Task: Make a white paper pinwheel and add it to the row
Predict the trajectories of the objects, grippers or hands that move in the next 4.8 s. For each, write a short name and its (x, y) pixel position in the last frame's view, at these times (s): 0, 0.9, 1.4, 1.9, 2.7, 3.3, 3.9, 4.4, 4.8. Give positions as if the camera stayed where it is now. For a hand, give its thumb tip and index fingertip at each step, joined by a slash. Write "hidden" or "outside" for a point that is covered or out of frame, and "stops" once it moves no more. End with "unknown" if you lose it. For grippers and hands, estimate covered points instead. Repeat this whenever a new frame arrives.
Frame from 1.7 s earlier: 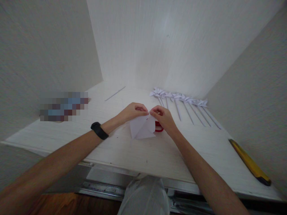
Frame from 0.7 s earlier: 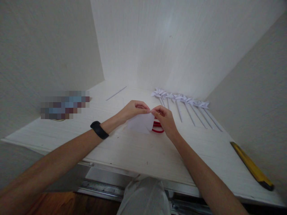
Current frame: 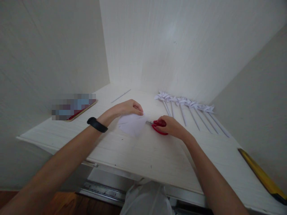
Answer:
white paper square with diagonal slits: (133, 124) (127, 121) (126, 121) (125, 121) (123, 122) stops
red-handled scissors: (157, 125) (160, 121) (159, 117) (156, 123) (157, 126) stops
left hand: (143, 115)/(142, 115) (136, 113)/(136, 114) (137, 113)/(136, 114) (136, 113)/(135, 114) (135, 117)/(134, 116) stops
right hand: (156, 127)/(158, 125) (157, 125)/(158, 122) (154, 119)/(159, 119) (153, 127)/(157, 122) (153, 130)/(159, 127) (153, 131)/(158, 128) (152, 131)/(158, 128) (152, 131)/(158, 128) (155, 130)/(159, 128)

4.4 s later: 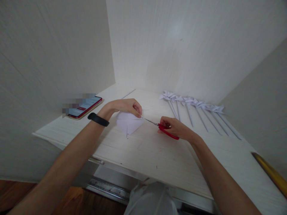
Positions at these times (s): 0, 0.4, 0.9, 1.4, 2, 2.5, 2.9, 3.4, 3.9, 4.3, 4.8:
white paper square with diagonal slits: (129, 123) (128, 123) (128, 121) (139, 132) (143, 134) (148, 120) (134, 123) (128, 125) stops
red-handled scissors: (162, 127) (162, 127) (164, 125) (161, 118) (158, 122) (167, 116) (164, 118) (167, 117) (166, 118) (160, 128) (160, 129)
left hand: (140, 118)/(139, 118) (140, 118)/(139, 118) (139, 116)/(138, 116) (150, 127)/(150, 127) (154, 126)/(156, 123) (151, 110)/(149, 110) (144, 114)/(144, 114) (139, 119)/(139, 119) (138, 116)/(139, 117) (137, 117)/(138, 118) (137, 119)/(139, 119)
right hand: (158, 131)/(164, 129) (160, 130)/(165, 128) (160, 129)/(166, 127) (154, 123)/(159, 119) (155, 128)/(158, 121) (161, 118)/(167, 115) (161, 120)/(166, 117) (163, 118)/(169, 117) (160, 120)/(167, 121) (158, 130)/(162, 133) (157, 131)/(163, 135)

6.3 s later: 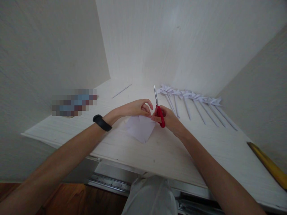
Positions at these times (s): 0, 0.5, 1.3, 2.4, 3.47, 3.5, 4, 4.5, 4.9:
white paper square with diagonal slits: (141, 128) (139, 113) (130, 113) stops
red-handled scissors: (159, 110) (164, 107) (158, 120) (173, 108) (172, 109) (173, 109) (159, 118) stops
left hand: (151, 118)/(152, 111) (145, 104)/(145, 105) (138, 106)/(138, 109) (139, 103)/(139, 106) (140, 106)/(140, 109) stops
right hand: (149, 119)/(156, 115) (157, 109)/(162, 110) (156, 124)/(159, 122) (168, 106)/(168, 110) (177, 98)/(162, 107) (177, 97)/(162, 107) (158, 120)/(160, 121) (155, 123)/(161, 124) (155, 122)/(161, 125)

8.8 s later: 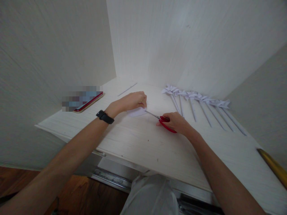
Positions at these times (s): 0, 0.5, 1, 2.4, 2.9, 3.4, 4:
white paper square with diagonal slits: (137, 112) (137, 112) (137, 112) (145, 103) (155, 117) (155, 125) (154, 132)
red-handled scissors: (162, 119) (163, 119) (163, 120) (170, 110) (170, 113) (167, 113) (167, 113)
left hand: (144, 105)/(145, 109) (144, 105)/(145, 110) (145, 106)/(145, 110) (148, 90)/(148, 91) (159, 104)/(161, 102) (162, 110)/(159, 111) (153, 117)/(155, 118)
right hand: (157, 123)/(164, 124) (157, 122)/(165, 125) (157, 123)/(165, 124) (173, 116)/(174, 112) (171, 115)/(170, 114) (168, 108)/(165, 108) (152, 117)/(154, 116)

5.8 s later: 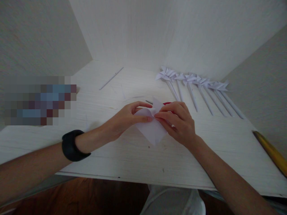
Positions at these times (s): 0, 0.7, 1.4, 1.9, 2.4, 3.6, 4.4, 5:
white paper square with diagonal slits: (153, 124) (151, 122) (153, 118) (151, 114) (150, 115) (153, 111) (151, 111) (151, 114)
left hand: (153, 118)/(153, 107) (153, 115)/(151, 107) (154, 114)/(152, 109) (153, 113)/(150, 106) (153, 114)/(149, 108) (150, 109)/(146, 104) (150, 110)/(146, 105) (150, 114)/(149, 108)
right hand: (159, 118)/(155, 118) (158, 117)/(154, 119) (159, 118)/(157, 119) (155, 113)/(156, 113) (154, 113)/(155, 115) (168, 102)/(159, 105) (163, 119)/(155, 108) (157, 120)/(151, 109)

